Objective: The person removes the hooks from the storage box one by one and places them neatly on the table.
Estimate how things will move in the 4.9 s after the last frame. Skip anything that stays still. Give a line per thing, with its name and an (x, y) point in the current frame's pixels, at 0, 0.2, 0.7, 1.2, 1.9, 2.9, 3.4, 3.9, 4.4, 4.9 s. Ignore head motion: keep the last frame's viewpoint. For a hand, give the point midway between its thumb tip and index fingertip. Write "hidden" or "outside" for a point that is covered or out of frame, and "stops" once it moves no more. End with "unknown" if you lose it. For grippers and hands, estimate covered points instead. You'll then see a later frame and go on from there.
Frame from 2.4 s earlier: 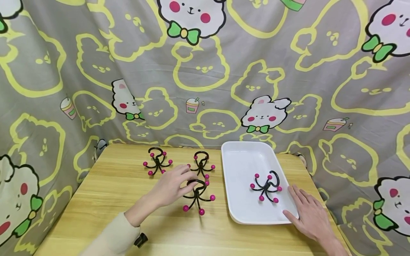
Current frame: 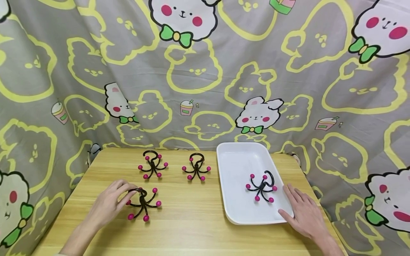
left hand: (134, 193) (134, 193) (135, 190) (145, 186) (194, 185) (247, 185) (265, 181) (277, 181) (274, 178) (274, 180)

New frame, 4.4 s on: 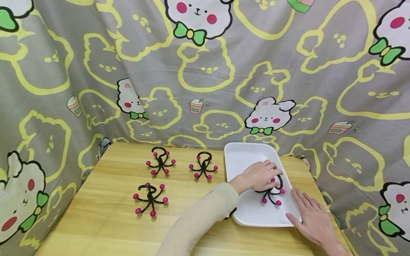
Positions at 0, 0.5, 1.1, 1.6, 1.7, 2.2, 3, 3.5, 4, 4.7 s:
black multi-prong hook with pink ball tips: (269, 189) (269, 189) (268, 190) (268, 190) (267, 190) (267, 190) (260, 187) (252, 185) (239, 185) (220, 192)
left hand: (283, 181) (283, 183) (280, 183) (279, 182) (279, 182) (277, 181) (270, 176) (261, 174) (247, 173) (226, 181)

